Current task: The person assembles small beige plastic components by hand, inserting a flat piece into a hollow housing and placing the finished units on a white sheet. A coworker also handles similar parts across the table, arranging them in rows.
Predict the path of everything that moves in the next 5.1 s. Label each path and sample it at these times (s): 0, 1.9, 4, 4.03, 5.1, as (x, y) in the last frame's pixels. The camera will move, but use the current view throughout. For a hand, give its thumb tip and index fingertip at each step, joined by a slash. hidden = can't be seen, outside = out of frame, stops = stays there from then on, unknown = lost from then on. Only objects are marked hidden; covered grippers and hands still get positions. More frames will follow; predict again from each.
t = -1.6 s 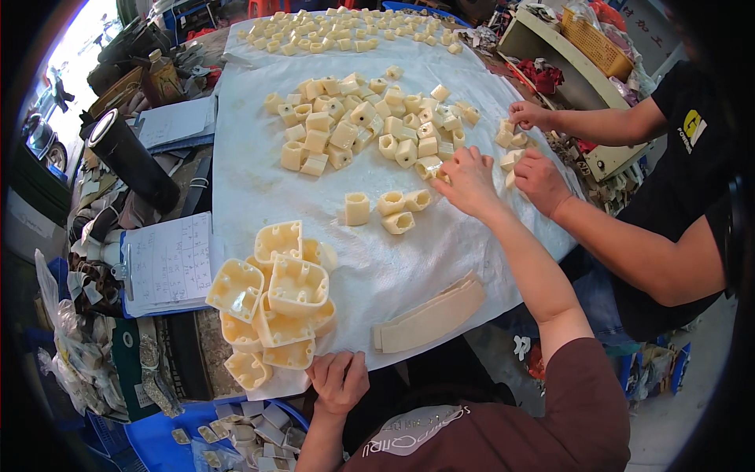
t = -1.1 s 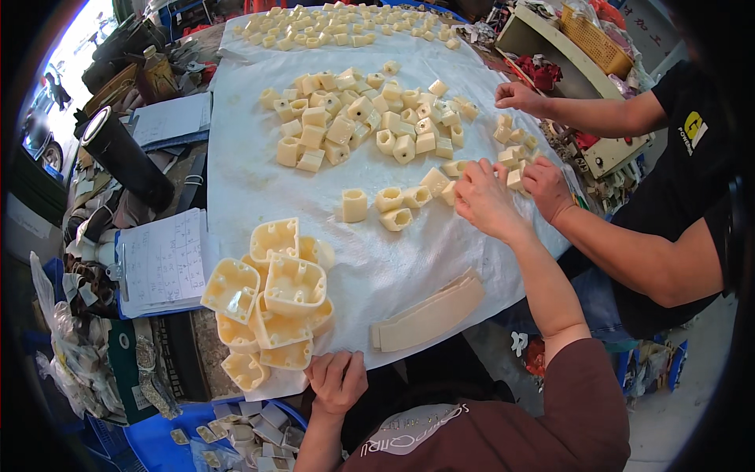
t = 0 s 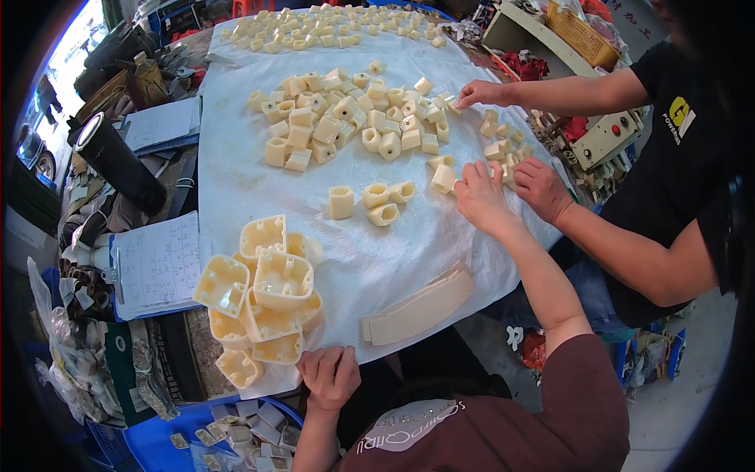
small beige plastic housing: hidden (437, 161) (386, 167) stops
small beige plastic housing: hidden hidden (412, 131) (409, 137) (418, 172)
right hand: (465, 199)/(464, 195) (437, 170)/(437, 157) (423, 151)/(427, 147) (425, 156)/(428, 152) (442, 179)/(443, 170)

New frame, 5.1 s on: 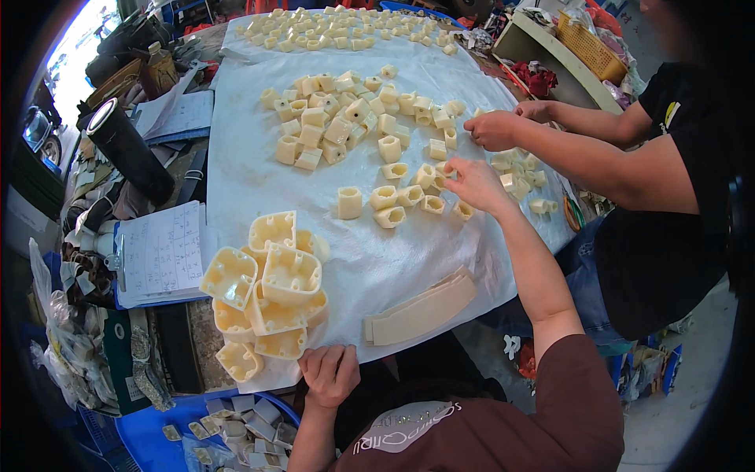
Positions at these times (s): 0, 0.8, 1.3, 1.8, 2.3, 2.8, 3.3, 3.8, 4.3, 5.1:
small beige plastic housing: hidden hidden hidden hidden hidden hidden hidden (337, 131) (347, 142) (336, 166)
right hand: (448, 185)/(450, 176) (456, 174)/(458, 170) (467, 187)/(471, 182) (443, 190)/(443, 179) (456, 177)/(448, 175) (453, 173)/(449, 168) (414, 159)/(410, 145) (346, 131)/(349, 124) (362, 144)/(363, 142) (326, 137)/(316, 134)

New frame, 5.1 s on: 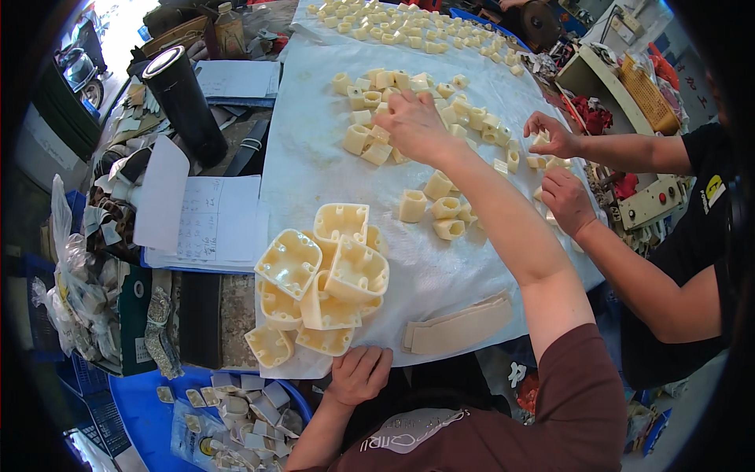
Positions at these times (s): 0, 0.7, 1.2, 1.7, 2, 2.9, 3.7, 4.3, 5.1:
small beige plastic housing: (407, 167) (392, 187) stops
small beige plastic housing: (376, 152) (376, 152) (377, 152) (361, 171) (364, 179) (371, 188) (377, 190) stops
small beige plastic housing: hidden hidden hidden hidden (384, 115) (384, 115) (384, 115) (388, 118) (348, 173)
right hand: (397, 134)/(387, 129) (405, 187)/(406, 184) (398, 153)/(380, 144) (377, 163)/(380, 159) (386, 175)/(397, 172) (377, 189)/(381, 177) (401, 113)/(379, 106) (402, 110)/(390, 109) (356, 173)/(371, 163)

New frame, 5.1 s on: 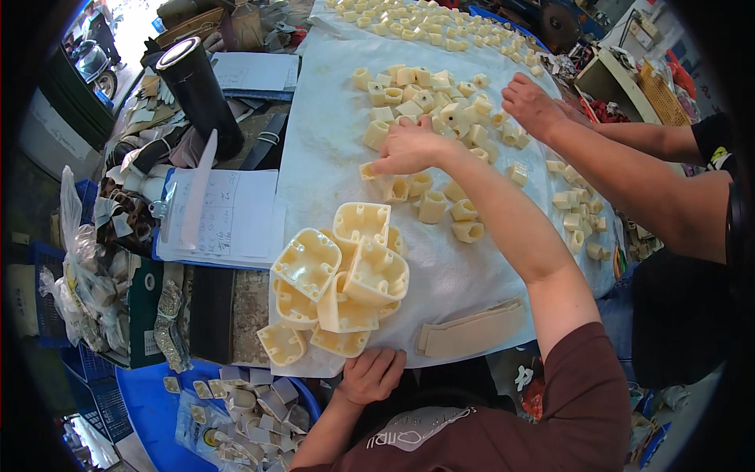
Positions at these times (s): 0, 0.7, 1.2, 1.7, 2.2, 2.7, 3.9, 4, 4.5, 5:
small beige plastic housing: (375, 135) (375, 135) (375, 135) (375, 135) (375, 135) (377, 144) (377, 136) (374, 138) (379, 166) (382, 165)
right hand: (376, 171)/(391, 161) (368, 173)/(388, 165) (367, 166)/(394, 170) (359, 188)/(378, 179) (374, 167)/(393, 156) (375, 157)/(374, 149) (393, 135)/(390, 130) (387, 141)/(386, 136) (385, 162)/(389, 164) (420, 124)/(411, 112)

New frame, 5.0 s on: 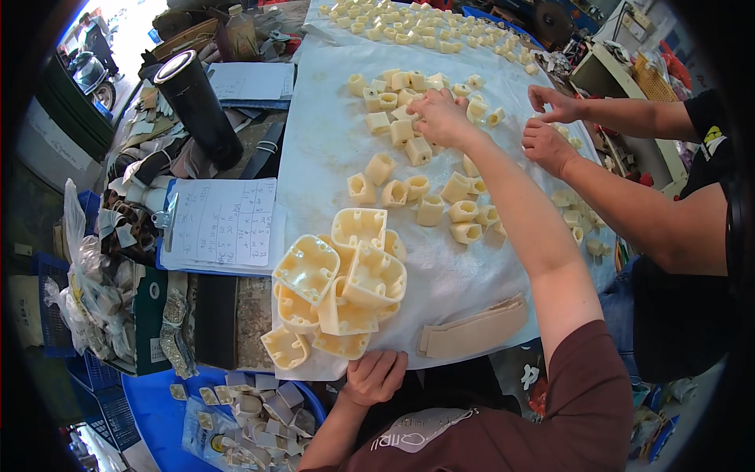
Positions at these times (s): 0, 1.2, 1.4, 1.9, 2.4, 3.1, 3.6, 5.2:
small beige plastic housing: (401, 132) (383, 148) stops
right hand: (416, 127)/(407, 116) (391, 141)/(388, 139) (405, 129)/(399, 124) (433, 149)/(423, 147) (433, 160)/(430, 156) (434, 169)/(424, 169) (461, 141)/(460, 132) (454, 163)/(449, 162)

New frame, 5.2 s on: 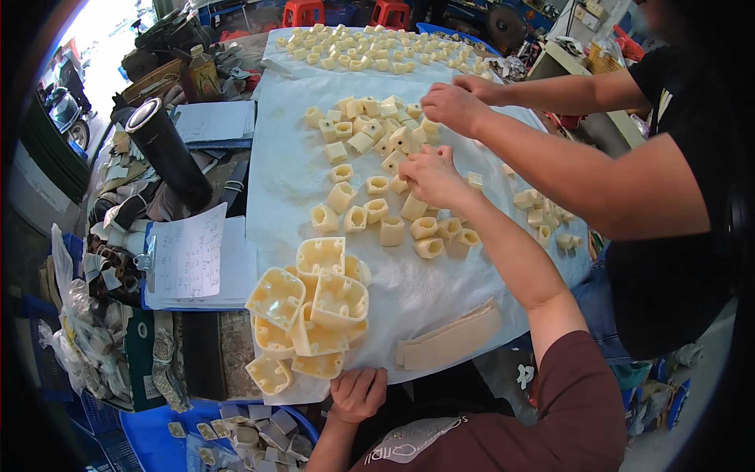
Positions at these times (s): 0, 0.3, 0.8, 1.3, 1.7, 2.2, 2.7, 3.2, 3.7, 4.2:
small beige plastic housing: (335, 152) (335, 152) (335, 152) (335, 152) (335, 152) (335, 152) (335, 152) (335, 152) (335, 151) (314, 181)
right hand: (411, 182)/(407, 182) (431, 164)/(424, 157) (422, 171)/(420, 160) (402, 160)/(407, 155) (397, 159)/(401, 155) (399, 161)/(406, 154) (389, 168)/(390, 166) (360, 146)/(361, 133) (344, 156)/(345, 141) (320, 179)/(326, 174)

